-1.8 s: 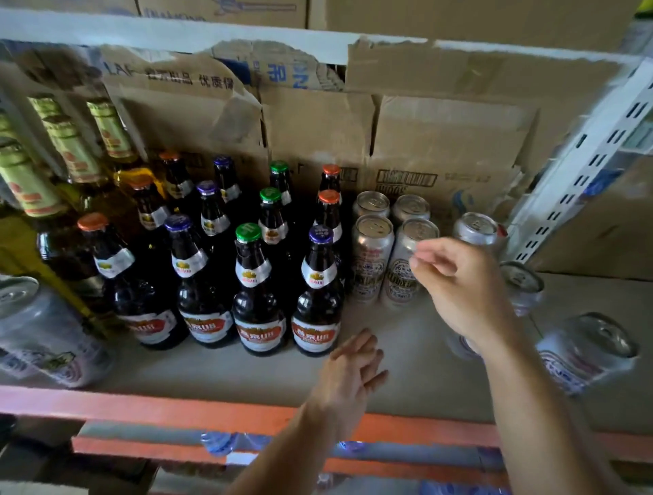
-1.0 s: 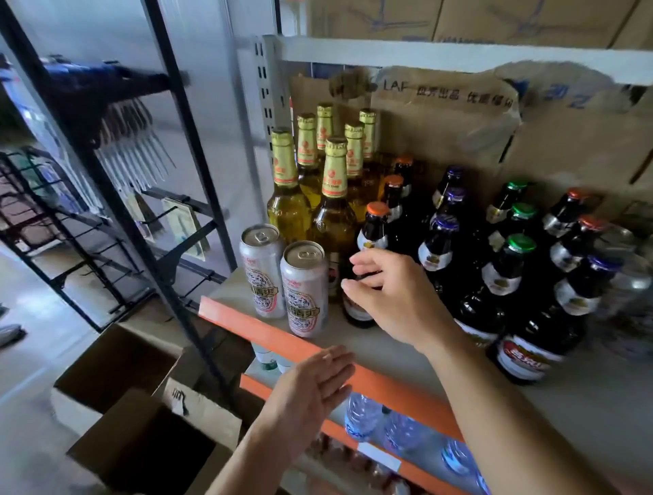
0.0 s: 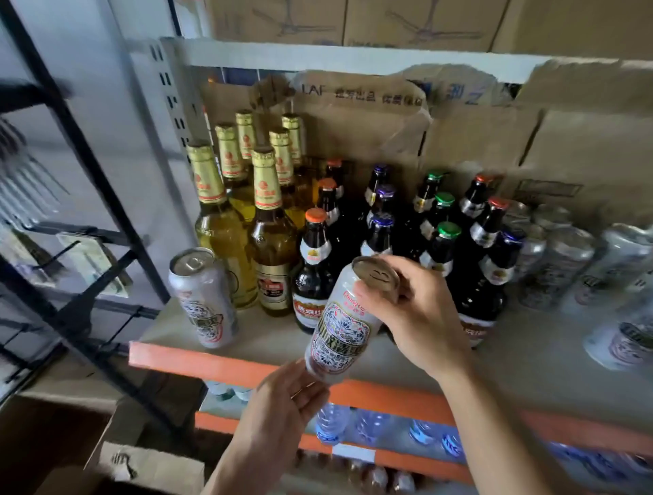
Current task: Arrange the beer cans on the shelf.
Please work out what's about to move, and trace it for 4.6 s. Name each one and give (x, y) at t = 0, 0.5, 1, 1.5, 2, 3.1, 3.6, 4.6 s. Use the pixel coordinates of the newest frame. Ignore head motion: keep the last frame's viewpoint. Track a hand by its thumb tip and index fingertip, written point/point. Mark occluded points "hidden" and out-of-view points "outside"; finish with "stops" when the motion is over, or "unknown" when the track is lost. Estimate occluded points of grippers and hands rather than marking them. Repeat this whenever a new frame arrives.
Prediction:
silver beer can: (349, 322) (504, 345) (571, 338) (545, 310) (532, 294) stops
silver beer can: (204, 299) (204, 299) (204, 299) (204, 299) (204, 299) (204, 299) (204, 299) (221, 304)
left hand: (302, 365)/(321, 367) (437, 378)/(456, 387) (513, 387)/(528, 377) (523, 361)/(534, 356) (514, 353)/(511, 343) (479, 358)/(491, 356) (325, 361)/(337, 344) (188, 370)/(209, 361)
right hand: (355, 287)/(358, 271) (534, 307)/(531, 293) (610, 294)/(595, 291) (549, 278)/(559, 261) (531, 276)/(544, 253) (572, 276)/(583, 264) (342, 302)/(336, 302) (196, 280)/(214, 249)

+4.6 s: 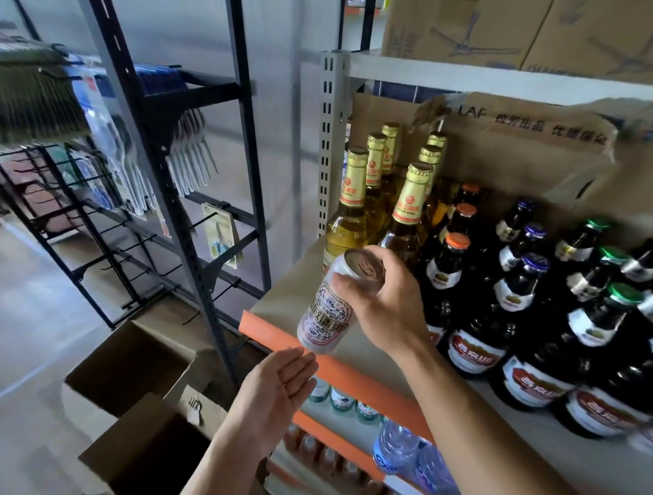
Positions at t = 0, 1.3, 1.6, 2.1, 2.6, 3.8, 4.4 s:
silver beer can: (337, 303) outside outside outside outside outside outside
left hand: (292, 354)/(309, 351) outside outside outside outside outside outside
right hand: (333, 277)/(350, 251) outside outside outside outside outside outside

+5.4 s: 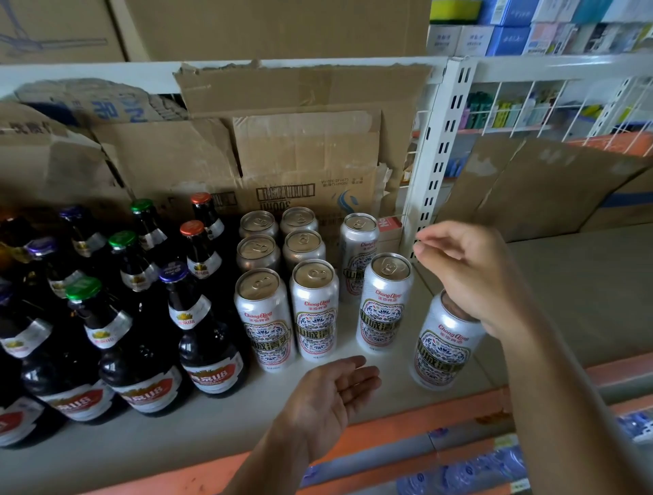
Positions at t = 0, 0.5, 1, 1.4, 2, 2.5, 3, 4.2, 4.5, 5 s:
silver beer can: (446, 343) (438, 347) (292, 376) (183, 403) (171, 410) (186, 401) stops
silver beer can: (384, 302) (384, 302) (384, 302) (384, 302) (384, 302) (384, 302) (384, 302) (386, 307) (386, 334) (329, 361)
left hand: (358, 368)/(370, 365) (355, 387)/(370, 383) (265, 408)/(284, 410) (187, 445)/(206, 442) (218, 465)/(236, 475) (306, 406)/(326, 405) (343, 365)/(358, 365) (323, 375)/(336, 373) (333, 377)/(347, 375) (292, 415)/(304, 422)
right hand: (412, 245)/(412, 238) (422, 310)/(450, 280) (314, 318)/(331, 301) (170, 370)/(207, 333) (128, 395)/(173, 343) (333, 310)/(334, 300) (378, 288)/(387, 261) (367, 293)/(393, 268) (395, 304)/(411, 288) (323, 329)/(340, 309)

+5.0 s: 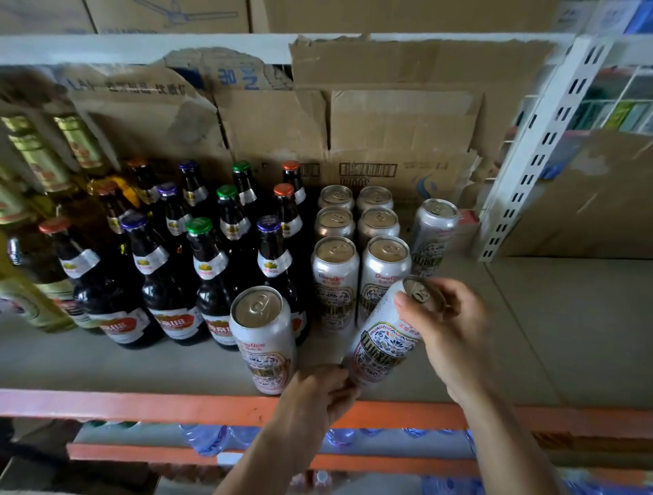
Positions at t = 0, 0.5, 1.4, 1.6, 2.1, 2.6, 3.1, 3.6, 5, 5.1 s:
silver beer can: (393, 332) (325, 328) (316, 327) stops
silver beer can: (431, 237) (431, 237) (431, 237) (431, 237) (431, 237) (429, 240) (455, 255) (460, 307) (418, 224) (413, 225)
left hand: (347, 376)/(360, 383) (311, 384)/(320, 386) (396, 374)/(407, 370) (411, 361)/(423, 357) (425, 339)/(436, 334) (415, 335)/(425, 331) (421, 336)/(429, 335) (415, 357)/(437, 359) (446, 316)/(439, 304) (444, 317)/(441, 303)
right hand: (395, 298)/(411, 285) (300, 313)/(329, 284) (419, 274)/(415, 281) (445, 274)/(442, 273) (447, 253)/(459, 245) (415, 224)/(445, 197) (448, 248)/(465, 229) (479, 258)/(481, 274) (404, 192)/(422, 207) (397, 194)/(414, 204)

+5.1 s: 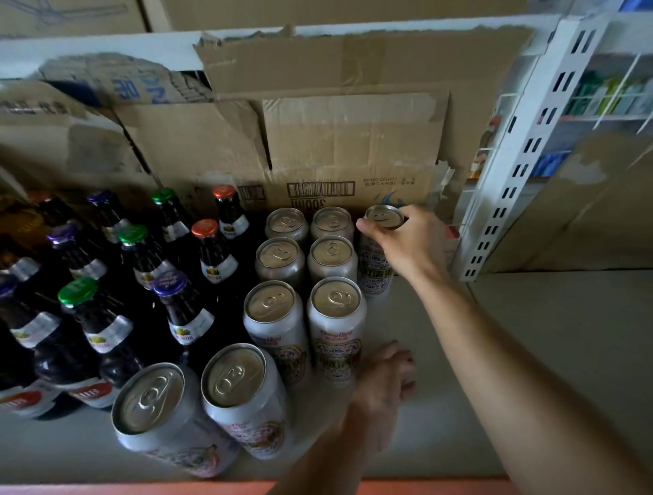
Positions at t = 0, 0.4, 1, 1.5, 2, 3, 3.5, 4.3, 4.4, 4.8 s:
silver beer can: (171, 419) (171, 419) (171, 419) (171, 419) (171, 419) (171, 419) (171, 419) (171, 419) (171, 419) (173, 434)
silver beer can: (247, 400) (247, 400) (247, 400) (264, 407) (381, 389) (414, 297) (381, 284) (389, 270) stops
silver beer can: (379, 251) (375, 252) (373, 231) stops
left hand: (417, 364)/(412, 348) (421, 382)/(413, 371) (356, 451)/(371, 428) (262, 489)/(279, 472) (307, 460)/(320, 452) (410, 381)/(413, 359) (401, 406)/(399, 375) outside/(298, 459) outside/(283, 471) outside/(200, 494)
right hand: (357, 217)/(380, 226) (372, 222)/(392, 213) (311, 323)/(309, 325) (212, 384)/(252, 339) (421, 335)/(442, 318) (417, 246)/(430, 234) (363, 256)/(388, 220) (350, 345)/(353, 318) (302, 362)/(297, 343) (90, 429)/(168, 342)

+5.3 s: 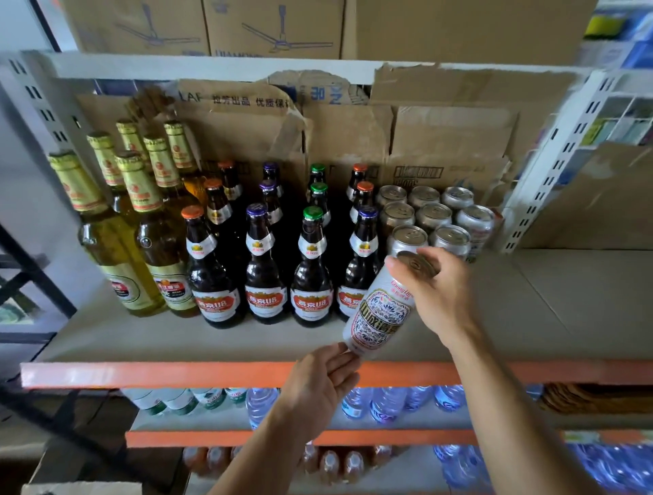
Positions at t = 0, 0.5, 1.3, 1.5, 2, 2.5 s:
silver beer can: (386, 306) (468, 306) (495, 272) (488, 265) (486, 262) (478, 268)
left hand: (342, 349)/(356, 350) (411, 350)/(429, 346) (463, 321)/(478, 315) (461, 313)/(472, 307) (457, 314)/(464, 308) (434, 319)/(440, 314)
right hand: (388, 258)/(405, 250) (491, 256)/(496, 266) (501, 234)/(502, 236) (485, 233)/(492, 229) (484, 242)/(487, 227) (498, 239)/(472, 235)

